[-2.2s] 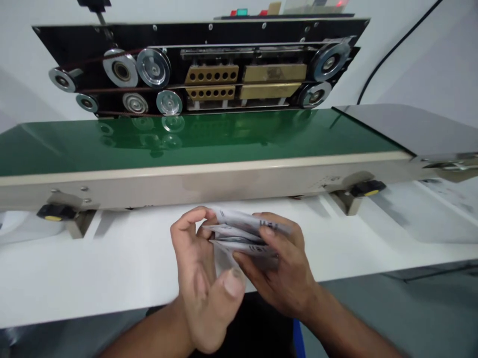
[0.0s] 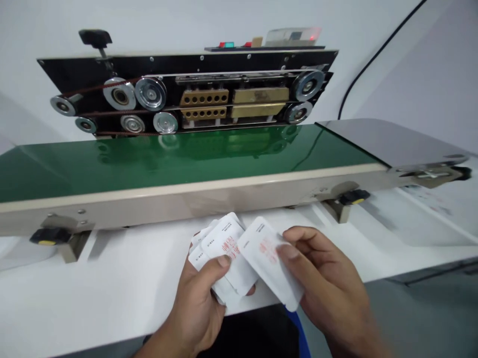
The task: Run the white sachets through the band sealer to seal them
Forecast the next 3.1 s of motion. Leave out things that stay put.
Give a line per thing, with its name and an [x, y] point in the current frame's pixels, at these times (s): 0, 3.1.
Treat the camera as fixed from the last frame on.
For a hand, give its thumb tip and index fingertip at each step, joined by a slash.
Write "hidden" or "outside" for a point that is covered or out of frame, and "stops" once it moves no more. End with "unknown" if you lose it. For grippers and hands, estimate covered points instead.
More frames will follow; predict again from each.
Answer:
stack of white sachets: [223, 259] [234, 270]
white sachet with red print: [270, 261] [317, 104]
left hand: [228, 251]/[212, 225] [237, 259]/[220, 240]
right hand: [281, 239]/[285, 236] [332, 105]/[348, 86]

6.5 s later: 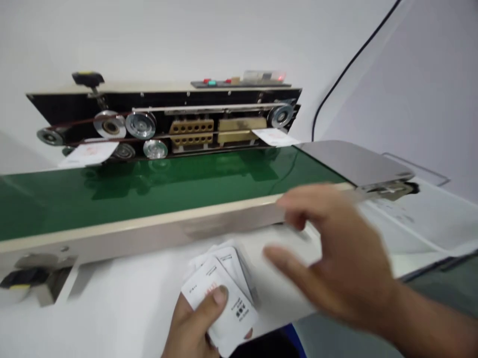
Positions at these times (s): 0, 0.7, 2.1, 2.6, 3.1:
stack of white sachets: [220, 296] [211, 282] hidden hidden [222, 281]
white sachet with red print: [219, 303] [233, 271] [251, 247] [319, 140] [284, 134]
left hand: [223, 282]/[206, 264] [210, 273]/[202, 252] unknown
right hand: [264, 233]/[274, 202] [227, 276]/[235, 242] [264, 248]/[255, 222] [324, 132]/[323, 131] [290, 122]/[300, 122]

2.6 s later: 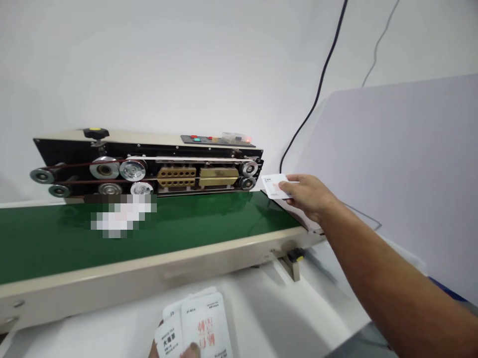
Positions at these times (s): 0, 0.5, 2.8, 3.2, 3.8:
stack of white sachets: hidden [189, 336] hidden hidden [182, 322]
white sachet with red print: [276, 186] [251, 179] [159, 189] stops
white sachet with red print: hidden [199, 328] [274, 183] [249, 182] [223, 194]
right hand: [276, 182]/[276, 182] [252, 173]/[259, 174] [273, 182]/[274, 180] [254, 174]/[261, 170] [184, 339]/[203, 279]

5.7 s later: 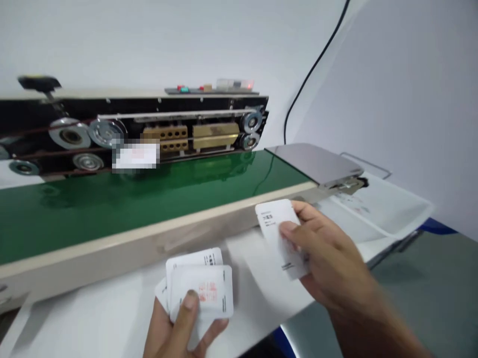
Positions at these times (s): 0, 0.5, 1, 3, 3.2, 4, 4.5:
stack of white sachets: [194, 285] [193, 286] [191, 287] [196, 294] [189, 289] [175, 294] [180, 293]
white sachet with red print: [282, 237] [289, 116] [140, 156] stops
white sachet with red print: [203, 292] [203, 292] [202, 291] [265, 134] [250, 141] [212, 152] [212, 152]
white sachet with red print: hidden hidden hidden [185, 280] [169, 282] [174, 277] [181, 279]
right hand: [276, 217]/[277, 207] [284, 135]/[289, 128] unknown

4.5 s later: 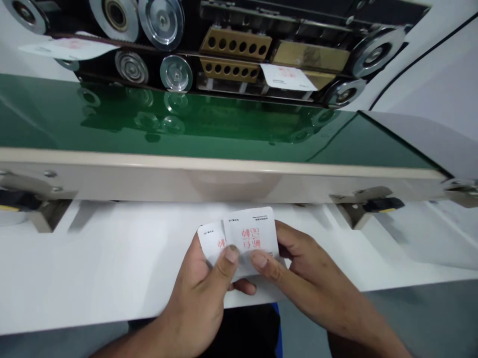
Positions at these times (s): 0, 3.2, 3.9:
stack of white sachets: [217, 246] [235, 256] [248, 259]
white sachet with red print: [252, 240] [373, 84] [373, 84]
left hand: [235, 239]/[239, 234] [230, 239]/[238, 241] [227, 241]/[232, 257]

